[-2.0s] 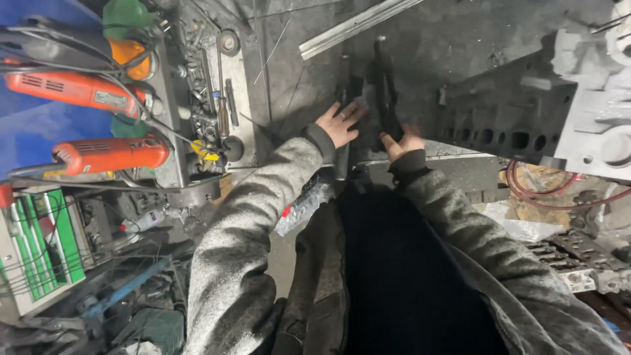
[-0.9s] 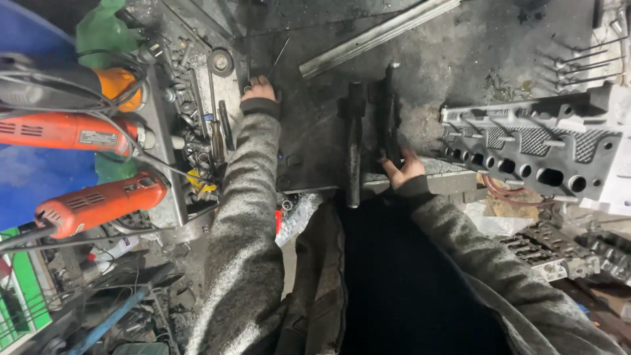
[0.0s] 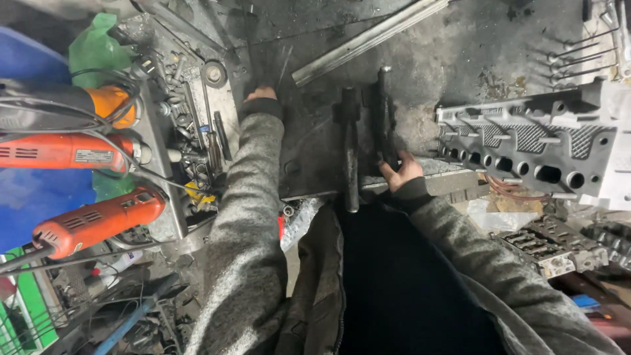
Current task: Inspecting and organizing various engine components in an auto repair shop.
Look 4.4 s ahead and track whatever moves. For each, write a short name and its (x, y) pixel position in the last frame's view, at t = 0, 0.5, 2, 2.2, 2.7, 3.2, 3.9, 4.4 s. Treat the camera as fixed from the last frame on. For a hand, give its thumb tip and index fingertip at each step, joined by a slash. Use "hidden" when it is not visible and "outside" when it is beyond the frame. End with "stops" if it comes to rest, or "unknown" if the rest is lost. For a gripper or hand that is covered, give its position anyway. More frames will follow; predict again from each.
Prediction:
black metal support bar: (385, 118) (384, 118) (368, 122) stops
thin metal rod: (284, 67) hidden hidden hidden hidden hidden outside outside
left hand: (268, 99)/(265, 95) (352, 61)/(338, 39) (304, 86)/(305, 81) (293, 44)/(289, 39) (312, 32)/(305, 30) (323, 68)/(319, 63) (472, 240)/(483, 233) outside
right hand: (381, 163)/(395, 155) (379, 157)/(392, 150) (369, 170)/(369, 160) (367, 172)/(369, 165) (369, 171)/(374, 163) (365, 156)/(377, 148) (467, 233)/(451, 225) outside

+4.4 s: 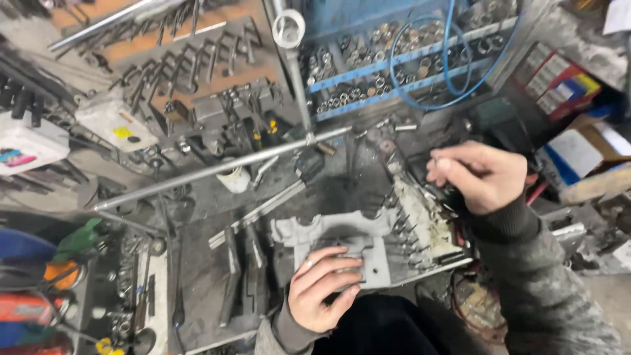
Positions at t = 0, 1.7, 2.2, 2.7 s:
thin metal rod: (431, 168) hidden outside outside
right hand: (442, 161)/(436, 156) outside outside outside

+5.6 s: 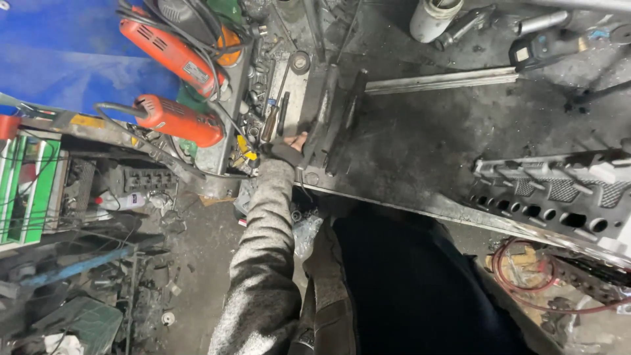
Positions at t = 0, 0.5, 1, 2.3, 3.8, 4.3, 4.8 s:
black metal support bar: (320, 116) (329, 115) (324, 113) (334, 101) (342, 87) stops
black metal support bar: (347, 120) (356, 108) stops
amber-handled screwdriver: (271, 116) (271, 116) (271, 116) (271, 116) (271, 116) (273, 129) (274, 88)
slim black hand tool: (283, 112) (283, 112) (283, 112) (283, 112) hidden hidden (288, 69)
left hand: (305, 131)/(302, 138) (307, 148)/(297, 138) (304, 147)/(294, 134) (351, 139)/(331, 117) (360, 158)/(349, 143) (352, 159)/(340, 142) (305, 141)/(294, 132)

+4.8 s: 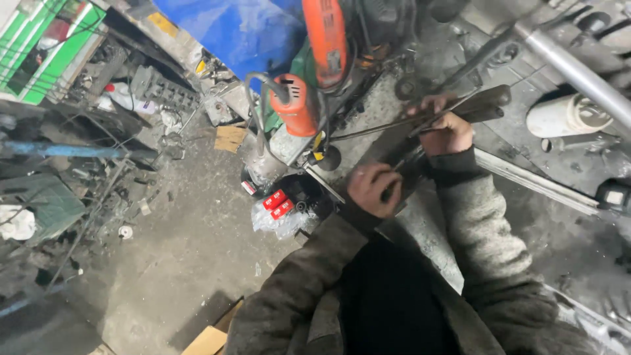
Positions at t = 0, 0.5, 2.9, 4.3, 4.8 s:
amber-handled screwdriver: (422, 133) (454, 209) outside hidden hidden
slim black hand tool: (439, 116) (459, 182) hidden outside outside
left hand: (400, 181)/(397, 170) (441, 215)/(426, 197) outside unknown
right hand: (437, 122)/(444, 105) (443, 192)/(431, 174) unknown

